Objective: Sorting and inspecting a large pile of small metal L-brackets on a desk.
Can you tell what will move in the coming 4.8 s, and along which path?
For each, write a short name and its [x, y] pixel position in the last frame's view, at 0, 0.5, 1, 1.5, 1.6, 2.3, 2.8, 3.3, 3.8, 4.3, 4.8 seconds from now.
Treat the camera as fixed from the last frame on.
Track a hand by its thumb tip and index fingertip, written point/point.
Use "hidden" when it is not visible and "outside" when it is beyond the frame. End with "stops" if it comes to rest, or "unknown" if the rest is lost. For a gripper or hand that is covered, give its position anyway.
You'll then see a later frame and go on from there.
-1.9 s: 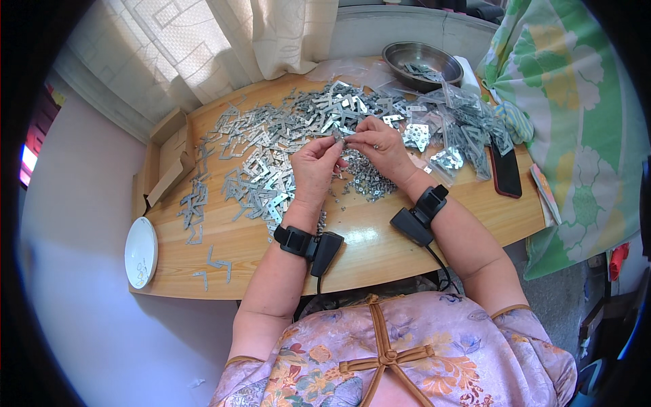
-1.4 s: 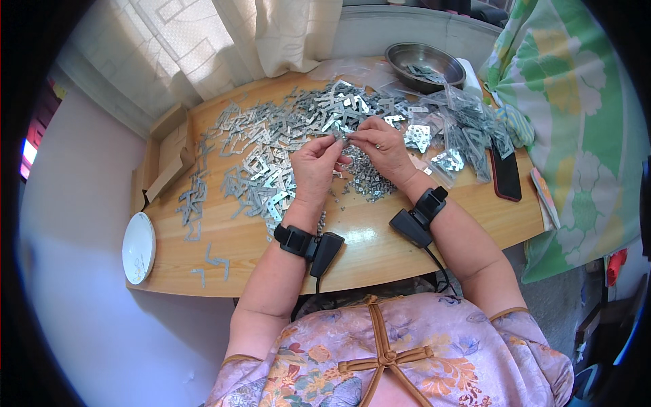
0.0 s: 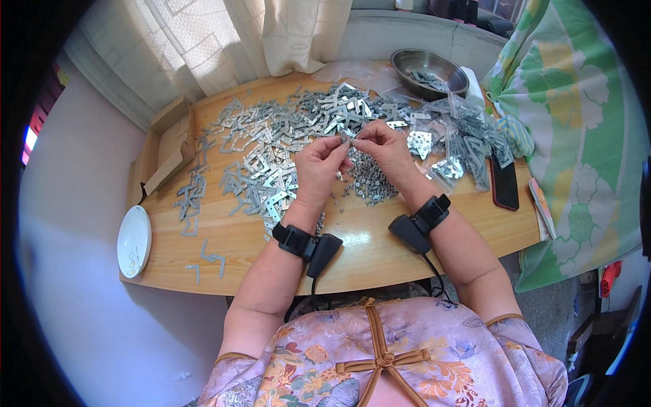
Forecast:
small metal L-bracket: [346, 137] [351, 139] [361, 136] [346, 136] [344, 136] [348, 137] [350, 135] [348, 140] [330, 136] [326, 136] [334, 137]
left hand: [347, 145]/[347, 141] [350, 147]/[351, 139] [357, 149]/[357, 138] [343, 141]/[344, 137] [341, 141]/[342, 137] [346, 143]/[347, 137] [348, 143]/[347, 137] [339, 140]/[344, 139] [329, 137]/[334, 138] [328, 137]/[331, 137] [337, 140]/[339, 140]
right hand: [356, 143]/[361, 141] [357, 138]/[359, 139] [358, 135]/[363, 141] [359, 134]/[354, 151] [356, 139]/[356, 149] [354, 145]/[361, 145] [359, 136]/[362, 149] [359, 136]/[360, 147] [345, 178]/[353, 173] [351, 166]/[355, 162] [354, 155]/[353, 149]

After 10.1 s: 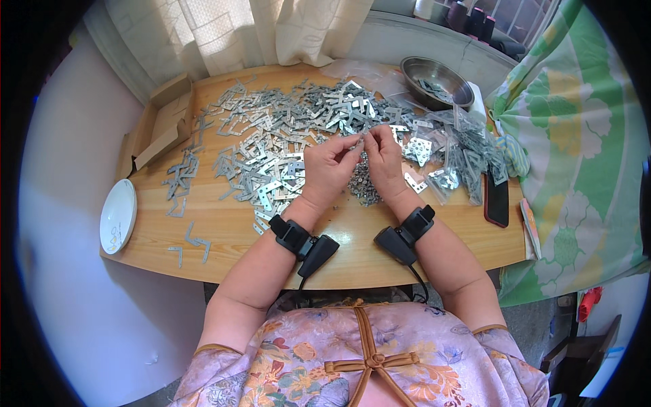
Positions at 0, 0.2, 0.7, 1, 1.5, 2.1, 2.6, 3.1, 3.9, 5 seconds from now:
small metal L-bracket: [363, 136] [372, 139] [349, 135] [351, 135] [353, 133] [373, 121] hidden hidden hidden hidden
left hand: [360, 148]/[361, 141] [366, 149]/[368, 138] [343, 135]/[346, 138] [349, 139]/[350, 140] [345, 133]/[349, 138] [331, 168]/[332, 160] [325, 160]/[324, 153] [346, 153]/[342, 148] [339, 146]/[339, 142] [345, 147]/[347, 141]
right hand: [366, 134]/[369, 139] [370, 128]/[367, 140] [361, 138]/[363, 138] [361, 140]/[363, 138] [361, 138]/[359, 141] [382, 123]/[378, 123] [357, 159]/[358, 152] [354, 167]/[361, 162] [357, 163]/[362, 158] [356, 149]/[355, 148]

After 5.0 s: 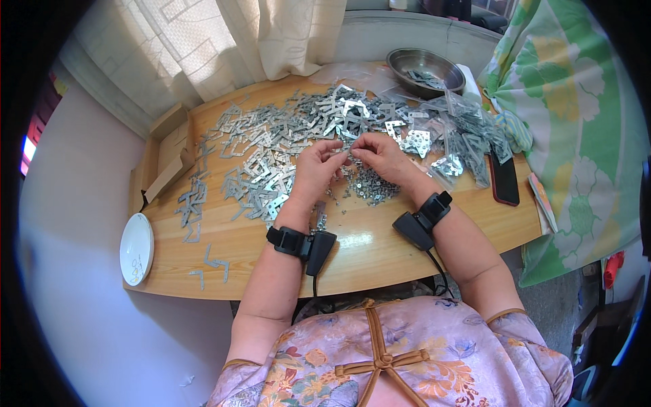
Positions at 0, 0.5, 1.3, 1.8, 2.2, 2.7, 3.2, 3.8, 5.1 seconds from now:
small metal L-bracket: [343, 153] [339, 151] [340, 150] [341, 150] [342, 150] [343, 150] [352, 142] [355, 133] [341, 136]
left hand: [343, 154]/[345, 147] [337, 146]/[342, 148] [339, 145]/[341, 144] [340, 146]/[342, 146] [340, 147]/[342, 146] [341, 146]/[345, 144] [349, 150]/[352, 139] [352, 151]/[348, 129] [341, 145]/[337, 133]
right hand: [355, 153]/[354, 153] [358, 144]/[357, 144] [353, 154]/[355, 151] [352, 156]/[357, 153] [351, 157]/[357, 154] [349, 149]/[355, 148] [356, 140]/[364, 142] [365, 129]/[360, 152] [358, 146]/[363, 152]

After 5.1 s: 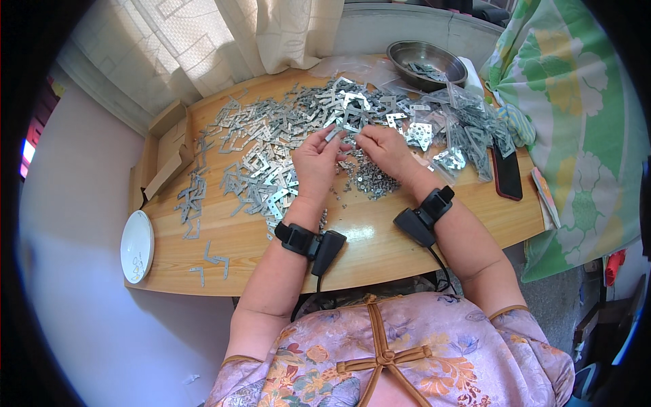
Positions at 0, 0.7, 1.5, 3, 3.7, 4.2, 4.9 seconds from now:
small metal L-bracket: [341, 129] [341, 136] [338, 137] [343, 142] [343, 142] [343, 147] [342, 150]
left hand: [342, 138]/[337, 126] [343, 139]/[344, 139] [339, 138]/[339, 140] [346, 145]/[345, 142] stops
right hand: [359, 139]/[364, 145] [364, 159]/[368, 154] [364, 162]/[367, 156] [358, 140]/[355, 136] [357, 143]/[355, 137] [355, 147]/[353, 139] [350, 148]/[355, 141]

